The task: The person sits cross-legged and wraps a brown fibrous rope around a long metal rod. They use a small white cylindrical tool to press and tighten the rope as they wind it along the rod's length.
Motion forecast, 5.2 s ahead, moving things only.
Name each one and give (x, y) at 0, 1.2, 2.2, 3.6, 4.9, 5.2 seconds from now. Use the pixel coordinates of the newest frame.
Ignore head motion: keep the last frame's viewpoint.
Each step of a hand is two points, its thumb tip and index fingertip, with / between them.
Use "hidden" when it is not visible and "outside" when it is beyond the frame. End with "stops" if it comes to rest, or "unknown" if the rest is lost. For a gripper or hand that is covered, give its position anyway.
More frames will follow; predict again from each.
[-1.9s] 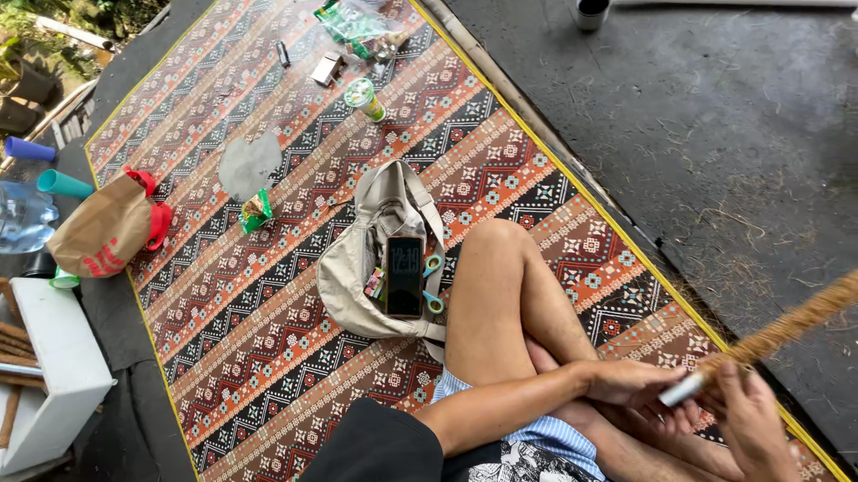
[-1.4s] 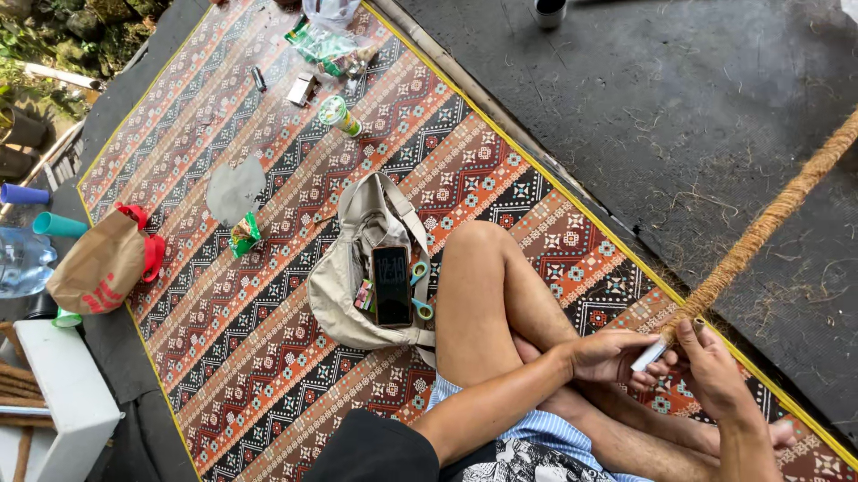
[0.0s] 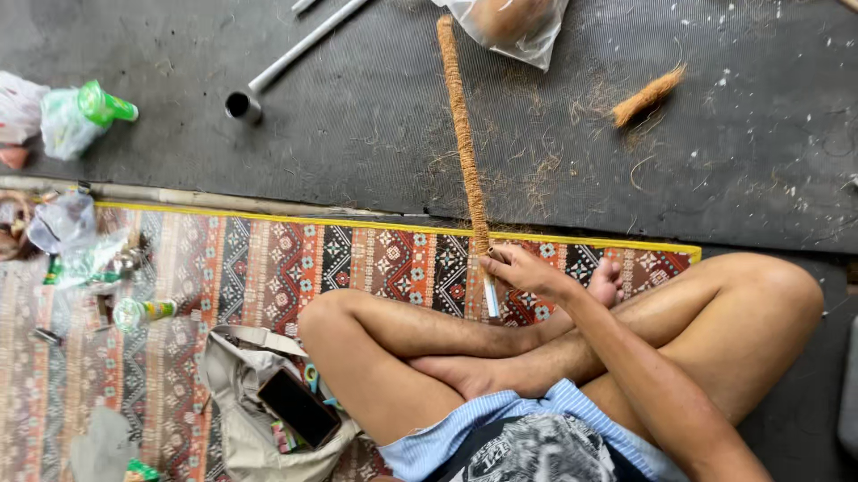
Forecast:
rod wrapped in brown coir fiber: (468, 163) (500, 137) (529, 143) (518, 142) (490, 143) (496, 142)
left hand: (476, 298)/(490, 300) (480, 283)/(492, 300) (496, 274)/(491, 270) (490, 268)/(489, 267) (484, 271)/(500, 283) (486, 269)/(500, 276)
right hand: (480, 270)/(486, 280) (491, 264)/(484, 270) (497, 251)/(482, 254) (481, 260)/(477, 270) (495, 247)/(471, 254) (491, 248)/(479, 250)

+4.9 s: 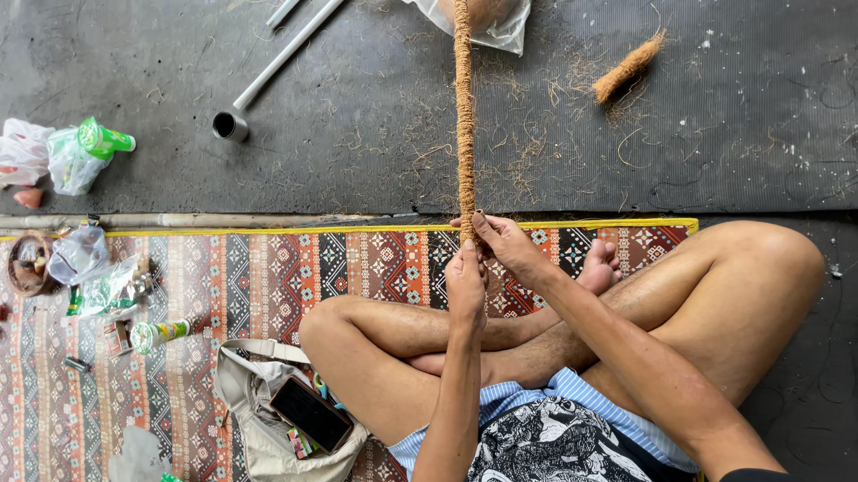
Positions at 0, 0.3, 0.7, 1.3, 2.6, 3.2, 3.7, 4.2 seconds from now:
rod wrapped in brown coir fiber: (464, 110) (471, 108) (467, 110) (484, 115) (501, 117) (464, 119) (476, 121) (499, 128)
small dark thread spool: (481, 218) (486, 220) (481, 220) (490, 223) (486, 230) (476, 240) stops
left hand: (468, 243)/(486, 254) (470, 242)/(485, 247) (464, 242)/(476, 248) (469, 253)/(490, 266) (476, 251)/(472, 246) (459, 261)/(475, 272) (461, 253)/(472, 261) (461, 255)/(467, 267)
right hand: (475, 218)/(453, 228) (474, 220)/(463, 223) (472, 227)/(468, 233) (474, 232)/(470, 236) (469, 233)/(470, 240) (461, 248)/(452, 250) (473, 233)/(457, 247) (473, 237)/(476, 259)

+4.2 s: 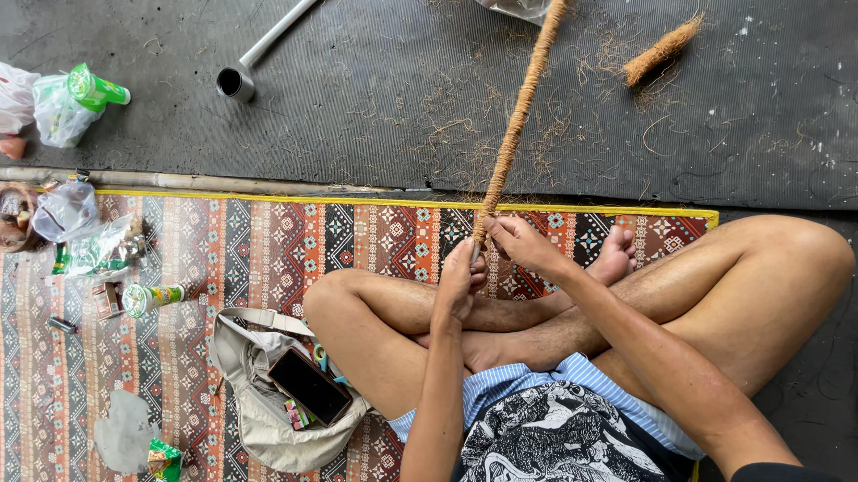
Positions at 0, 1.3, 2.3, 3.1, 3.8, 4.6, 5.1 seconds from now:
rod wrapped in brown coir fiber: (520, 110) (492, 113) (510, 106) (487, 95) (504, 101) (472, 92) (510, 90)
left hand: (470, 241)/(476, 254) (475, 240)/(484, 249) (492, 258)/(485, 246) (466, 228)/(482, 247) (489, 239)/(506, 235) (471, 233)/(488, 252) (479, 237)/(477, 227)
right hand: (485, 223)/(486, 246) (483, 228)/(480, 244) (474, 236)/(477, 231) (483, 222)/(484, 198) (483, 222)/(484, 226) (485, 209)/(464, 213) (473, 218)/(472, 228)

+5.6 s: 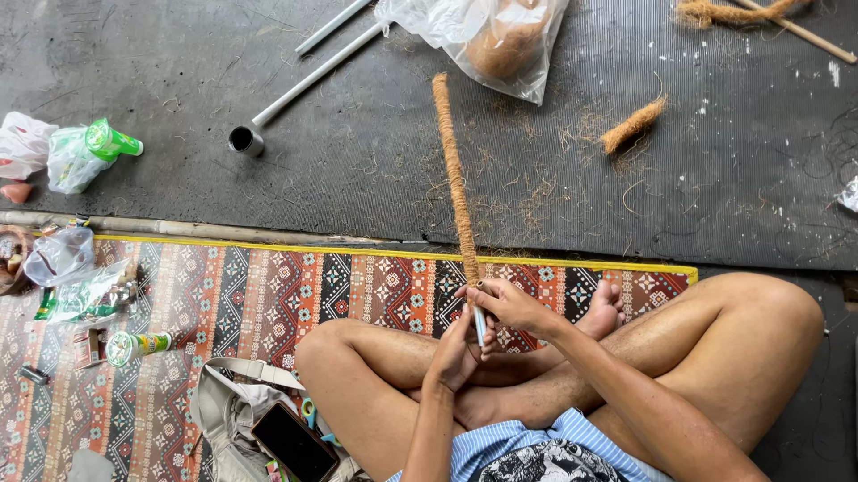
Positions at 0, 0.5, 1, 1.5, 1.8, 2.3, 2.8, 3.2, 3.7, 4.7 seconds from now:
rod wrapped in brown coir fiber: (459, 198) (456, 215) (456, 212) (453, 205) (451, 209) (456, 216) (462, 204) (471, 207) (478, 198) (487, 186)
small dark thread spool: (485, 289) hidden hidden hidden hidden hidden hidden hidden (499, 281) (500, 280)
left hand: (464, 306)/(487, 325) (475, 306)/(489, 324) (481, 299)/(496, 319) (473, 294)/(490, 313) (468, 292)/(492, 312) (468, 293)/(497, 309) (471, 292)/(487, 309) (472, 295)/(483, 314) (475, 299)/(488, 318) (480, 308)/(498, 320)
right hand: (468, 291)/(455, 295) (465, 294)/(457, 301) (471, 295)/(461, 299) (465, 289)/(458, 295) (462, 290)/(455, 297) (466, 287)/(449, 301) (467, 286)/(459, 293) (468, 285)/(470, 287) (491, 277)/(491, 287) (480, 290)/(479, 287)

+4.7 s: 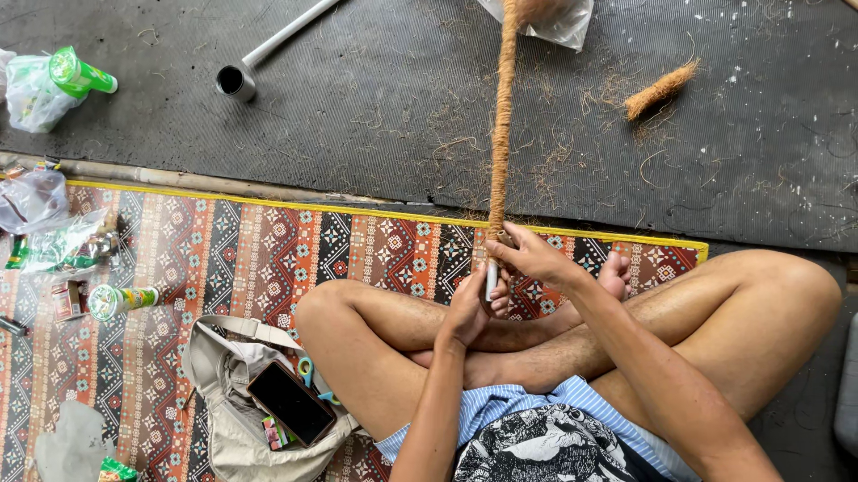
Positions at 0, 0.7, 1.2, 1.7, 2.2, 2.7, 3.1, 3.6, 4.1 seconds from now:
rod wrapped in brown coir fiber: (501, 134) (486, 155) (491, 135) (492, 132) (476, 210) (471, 219) (548, 134) (642, 194) (658, 219)
small dark thread spool: (508, 238) (498, 245) (502, 233) (501, 245) (490, 241) (477, 237) (465, 233) (465, 254) (463, 272)
left hand: (484, 266)/(502, 279) (474, 255)/(488, 267) (480, 259)/(492, 259) (484, 267)/(498, 277) (479, 269)/(480, 267) (472, 301)/(475, 301) (470, 259)/(464, 251) (482, 297)/(477, 288) (474, 319)/(464, 305)
right hand: (487, 247)/(484, 244) (485, 246)/(485, 249) (486, 231)/(492, 232) (481, 250)/(482, 254) (452, 263)/(449, 251) unknown

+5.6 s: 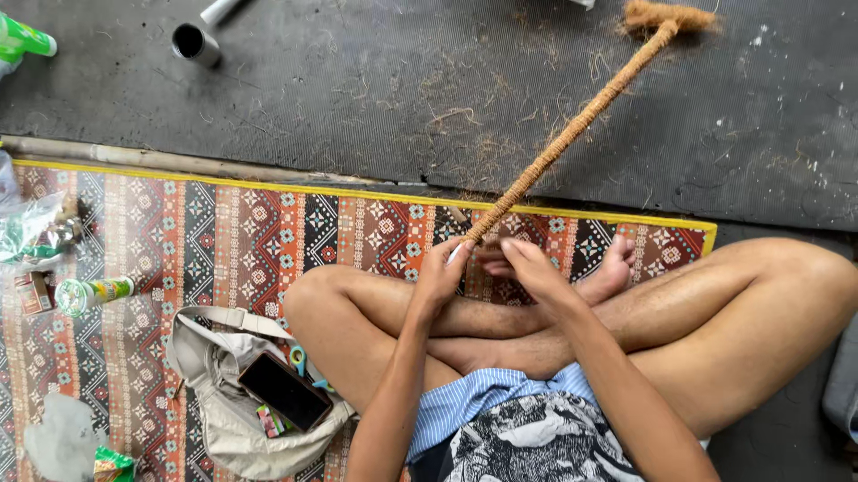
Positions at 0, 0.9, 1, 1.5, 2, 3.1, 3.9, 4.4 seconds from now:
rod wrapped in brown coir fiber: (566, 137) (520, 119) (506, 120) (519, 122) (485, 111) (443, 117) (534, 121) (619, 183)
small dark thread spool: (460, 216) (491, 238) (488, 236) (497, 217) (469, 249) (479, 257) (465, 227) (456, 222)
left hand: (472, 243)/(477, 244) (468, 241)/(478, 244) (467, 243)/(477, 243) (468, 244)/(467, 237) (471, 254)/(460, 231) (448, 239)/(441, 227) (469, 248)/(467, 235) (475, 252)/(478, 258)
right hand: (504, 244)/(488, 248) (476, 241)/(466, 234) (477, 242)/(468, 234) (492, 233)/(479, 235) (481, 252)/(471, 260) (480, 262)/(483, 256) (461, 235)/(470, 233) (462, 229)/(466, 220)

